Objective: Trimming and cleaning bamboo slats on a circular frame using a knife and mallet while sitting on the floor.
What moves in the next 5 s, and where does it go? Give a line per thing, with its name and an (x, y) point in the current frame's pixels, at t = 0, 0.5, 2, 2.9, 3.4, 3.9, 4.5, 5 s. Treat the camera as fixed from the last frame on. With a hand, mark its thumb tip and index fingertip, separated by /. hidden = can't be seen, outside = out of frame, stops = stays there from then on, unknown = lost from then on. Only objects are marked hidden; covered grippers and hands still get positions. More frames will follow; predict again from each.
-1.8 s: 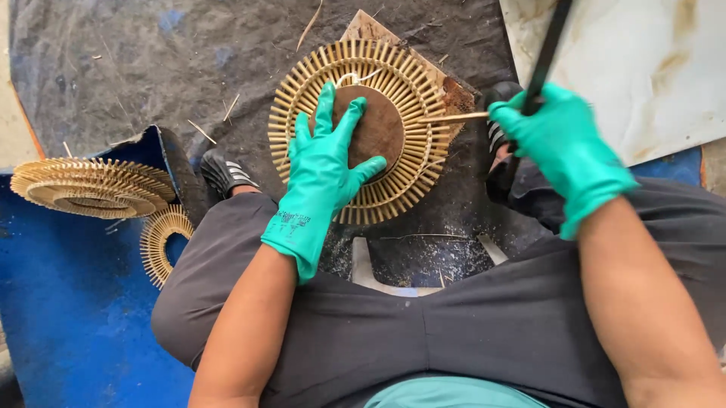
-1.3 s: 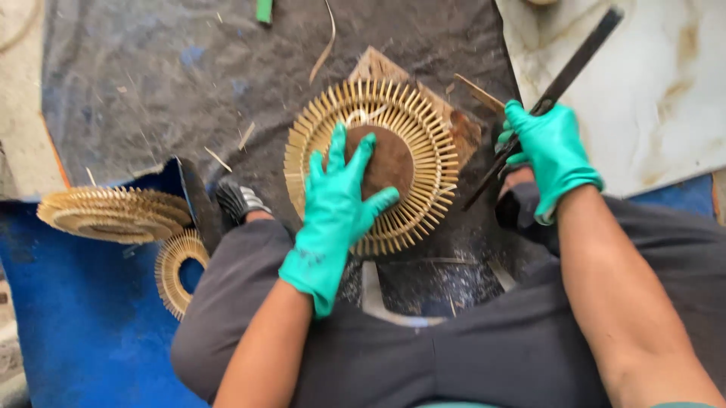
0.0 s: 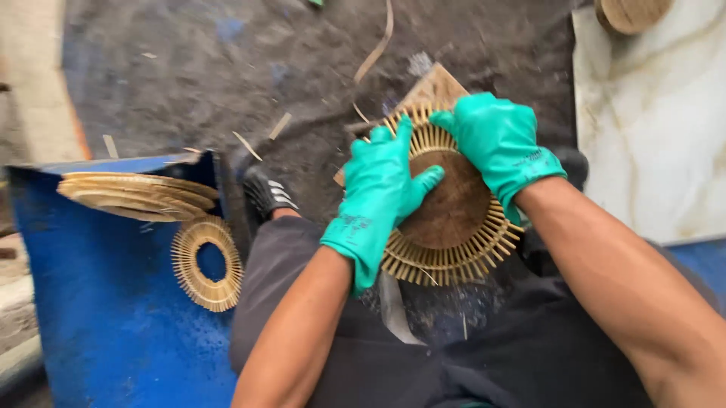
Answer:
circular bamboo slat frame with wooden center disc: (437, 197) (436, 212) (442, 201) (439, 173) (460, 235) stops
long dark metal knife: hidden hidden hidden hidden (532, 191) (504, 258) outside (595, 232)
flat bamboo stick: hidden hidden hidden hidden (551, 222) (498, 298) (457, 236) (515, 243)
left hand: (434, 176)/(397, 118) (407, 135)/(396, 132) (437, 211)/(380, 140) (428, 187)/(377, 133) (510, 205)/(493, 197) (506, 251)/(509, 238) (465, 201)/(474, 191) (489, 220)/(494, 212)
right hand: (435, 121)/(467, 120) (422, 134)/(437, 135) (504, 203)/(540, 238) (523, 191)/(516, 188) (556, 267)/(552, 235) (521, 281)/(495, 236) (708, 352)/(633, 275) (555, 247)/(548, 235)

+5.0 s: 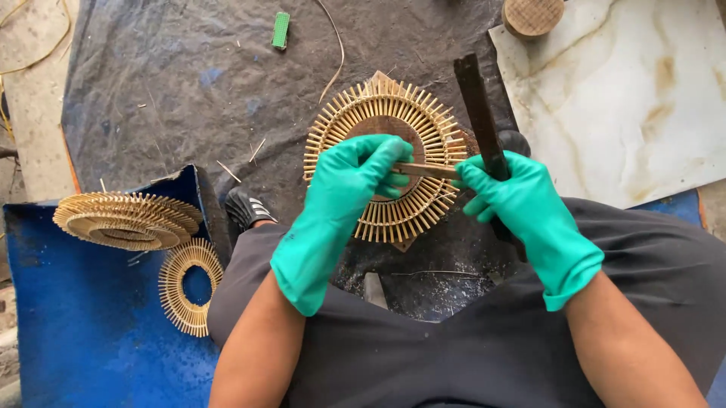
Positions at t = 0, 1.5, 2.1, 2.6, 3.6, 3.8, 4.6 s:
long dark metal knife: (490, 153) (555, 149) (559, 260) (536, 248) (507, 136) (507, 140) (564, 160)
flat bamboo stick: (431, 171) (499, 153) (462, 232) (457, 226) (498, 170) (497, 175) (479, 172)
left hand: (398, 146)/(408, 147) (391, 189)/(376, 125) (396, 192)/(382, 123) (393, 197)/(388, 128) (398, 202)/(391, 144) (398, 203)/(393, 145) (382, 211)/(395, 163)
right hand: (462, 169)/(462, 168) (521, 151)/(507, 145) (470, 227)/(457, 217) (468, 221)/(457, 211) (472, 161)/(484, 167) (471, 162)/(483, 169) (489, 166)/(483, 161)

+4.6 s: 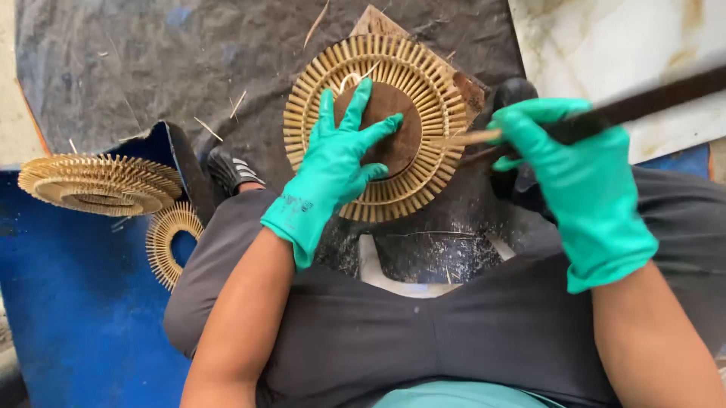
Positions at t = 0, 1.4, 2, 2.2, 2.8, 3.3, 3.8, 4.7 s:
circular bamboo slat frame with wooden center disc: (375, 128) (369, 126) (364, 125) (366, 126) (370, 120) (364, 120) (364, 124) (368, 111)
long dark metal knife: (596, 119) (505, 94) (481, 280) (513, 262) (493, 81) (509, 243) (481, 272) (507, 89)
flat bamboo stick: (493, 135) (494, 132) (444, 252) (470, 221) (495, 107) (467, 221) (447, 261) (497, 111)
left hand: (382, 179)/(396, 125) (391, 166)/(369, 93) (392, 157)/(358, 91) (387, 162)/(364, 93) (388, 157)/(367, 84) (391, 147)/(355, 81) (389, 154)/(357, 83) (393, 147)/(362, 80)
right hand: (505, 127)/(498, 122) (465, 122)/(484, 127) (453, 233)/(446, 220) (494, 205)/(494, 183) (464, 104)/(489, 107) (485, 202)/(472, 179) (457, 235)/(457, 209) (471, 105)/(492, 96)

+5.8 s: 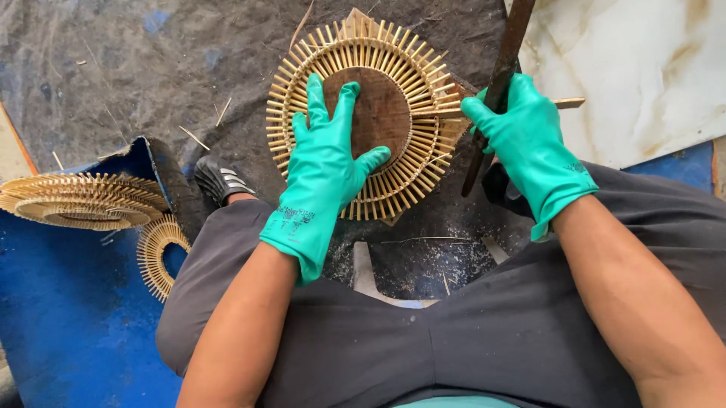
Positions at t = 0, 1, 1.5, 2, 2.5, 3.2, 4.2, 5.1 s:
circular bamboo slat frame with wooden center disc: (362, 119) (371, 123) (369, 124) (365, 126) (365, 124) (363, 138) stops
long dark metal knife: (497, 91) (503, 99) (563, 206) (560, 230) (573, 249) (603, 220) (507, 117) (506, 99)
flat bamboo stick: (497, 108) (502, 115) (494, 182) (481, 198) (485, 198) (501, 187) (493, 149) (493, 132)
left hand: (385, 159)/(351, 86) (390, 164)/(365, 91) (390, 164)/(370, 93) (386, 166)/(372, 94) (380, 169)/(379, 100) (377, 176)/(374, 113) (376, 180)/(372, 118) (379, 179)/(364, 115)
right hand: (467, 104)/(486, 104) (470, 113)/(488, 106) (481, 181)/(479, 159) (475, 200)/(470, 186) (466, 204)/(465, 189) (481, 181)/(482, 165) (463, 141)/(481, 147) (462, 125)/(482, 129)

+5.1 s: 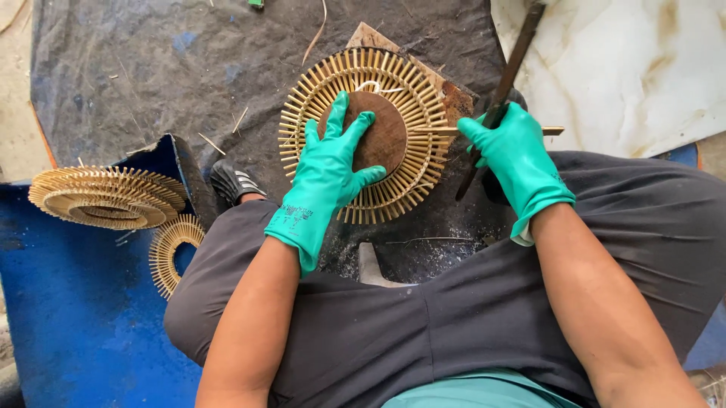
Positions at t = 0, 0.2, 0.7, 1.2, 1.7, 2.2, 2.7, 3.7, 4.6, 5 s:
circular bamboo slat frame with wooden center disc: (365, 135) (365, 137) (360, 137) (364, 144) (371, 145) (380, 125) (542, 124) (347, 140) (346, 137) (345, 132)
long dark metal knife: (499, 100) (487, 101) (507, 241) (525, 138) (470, 130) (448, 140) (470, 155) (531, 199) (486, 214) (481, 214)
flat bamboo stick: (488, 130) (483, 127) (470, 198) (512, 93) hidden hidden hidden hidden hidden hidden
left hand: (381, 175)/(368, 114) (379, 181)/(372, 117) (380, 176)/(365, 115) (339, 151)/(307, 115) (292, 160)/(299, 161) (311, 140)/(324, 129) (536, 153)/(514, 93) (383, 164)/(349, 92) (380, 180)/(366, 90) (382, 161)/(338, 92)
right hand: (459, 123)/(478, 128) (455, 118)/(478, 121) (477, 189)/(456, 191) (522, 99)/(501, 106) (463, 102)/(457, 106) (433, 107)/(430, 109) (562, 107)/(532, 87) (545, 163)/(547, 121) (466, 187)/(456, 169) (465, 188)/(458, 168)

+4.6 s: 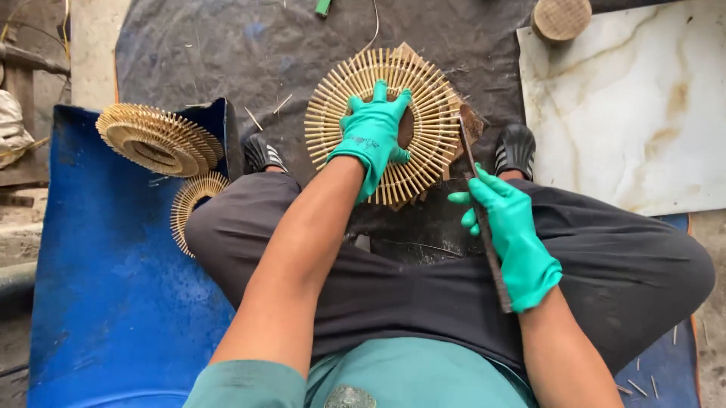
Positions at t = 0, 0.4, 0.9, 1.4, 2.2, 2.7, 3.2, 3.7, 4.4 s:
left hand: (403, 167)/(408, 95) (406, 156)/(385, 93) (406, 149)/(369, 92) (401, 156)/(377, 94) (399, 154)/(382, 93) (394, 156)/(374, 88) (396, 151)/(375, 89) (397, 150)/(384, 90) (389, 152)/(389, 89)
right hand: (472, 186)/(466, 175) (472, 188)/(468, 175) (476, 180)/(477, 164) (471, 180)/(466, 171) (471, 180)/(468, 168) (474, 178)/(477, 161) stops

